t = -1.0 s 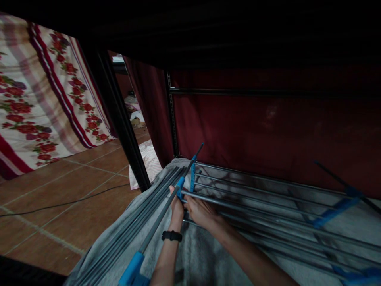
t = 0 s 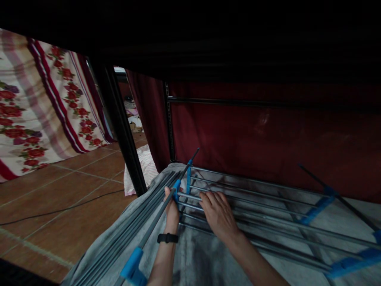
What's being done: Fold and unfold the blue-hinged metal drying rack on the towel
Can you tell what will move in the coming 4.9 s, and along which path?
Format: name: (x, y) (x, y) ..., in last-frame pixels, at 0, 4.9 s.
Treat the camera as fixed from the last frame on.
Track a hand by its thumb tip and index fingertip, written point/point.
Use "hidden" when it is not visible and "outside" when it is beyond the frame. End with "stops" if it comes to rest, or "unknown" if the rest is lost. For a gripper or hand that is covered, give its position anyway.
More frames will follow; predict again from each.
right hand: (202, 204)/(197, 197) (329, 253)/(319, 252)

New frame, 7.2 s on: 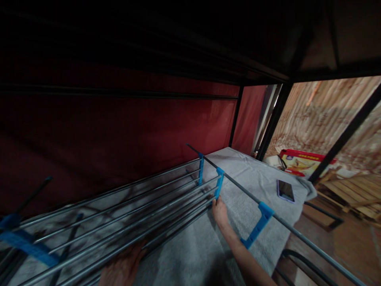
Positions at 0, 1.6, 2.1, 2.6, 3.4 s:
metal drying rack with blue hinges: (162, 216) (152, 224) (161, 226) (156, 232) (158, 229)
left hand: (135, 252)/(145, 245) (113, 274)/(122, 258) outside outside outside
right hand: (215, 200)/(213, 198) (216, 210)/(213, 205) unknown

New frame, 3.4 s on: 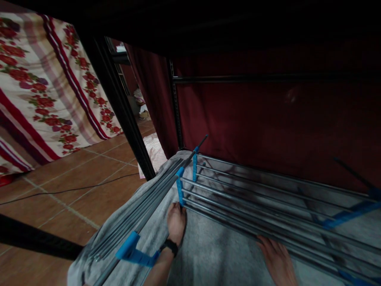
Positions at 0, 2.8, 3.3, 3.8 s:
right hand: (259, 246)/(255, 240) outside/(350, 275) outside/(346, 274) (340, 264)/(325, 245)

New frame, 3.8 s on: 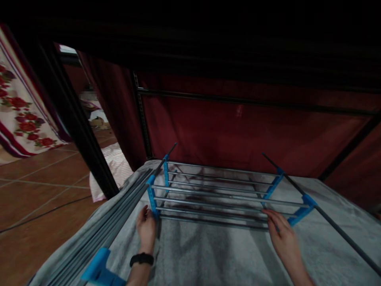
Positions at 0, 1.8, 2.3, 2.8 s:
left hand: (149, 210)/(150, 207) (144, 165)/(149, 164) (164, 187)/(163, 184) (168, 193)/(168, 189)

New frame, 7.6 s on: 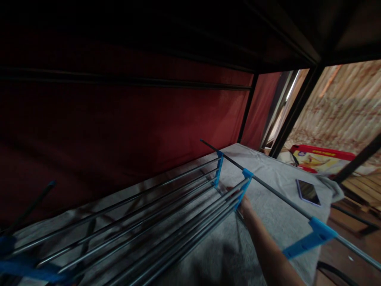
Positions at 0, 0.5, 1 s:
metal drying rack with blue hinges: (176, 224) (169, 232) (173, 226)
right hand: (234, 189)/(233, 193) (235, 213)/(232, 206) (235, 215)/(232, 206)

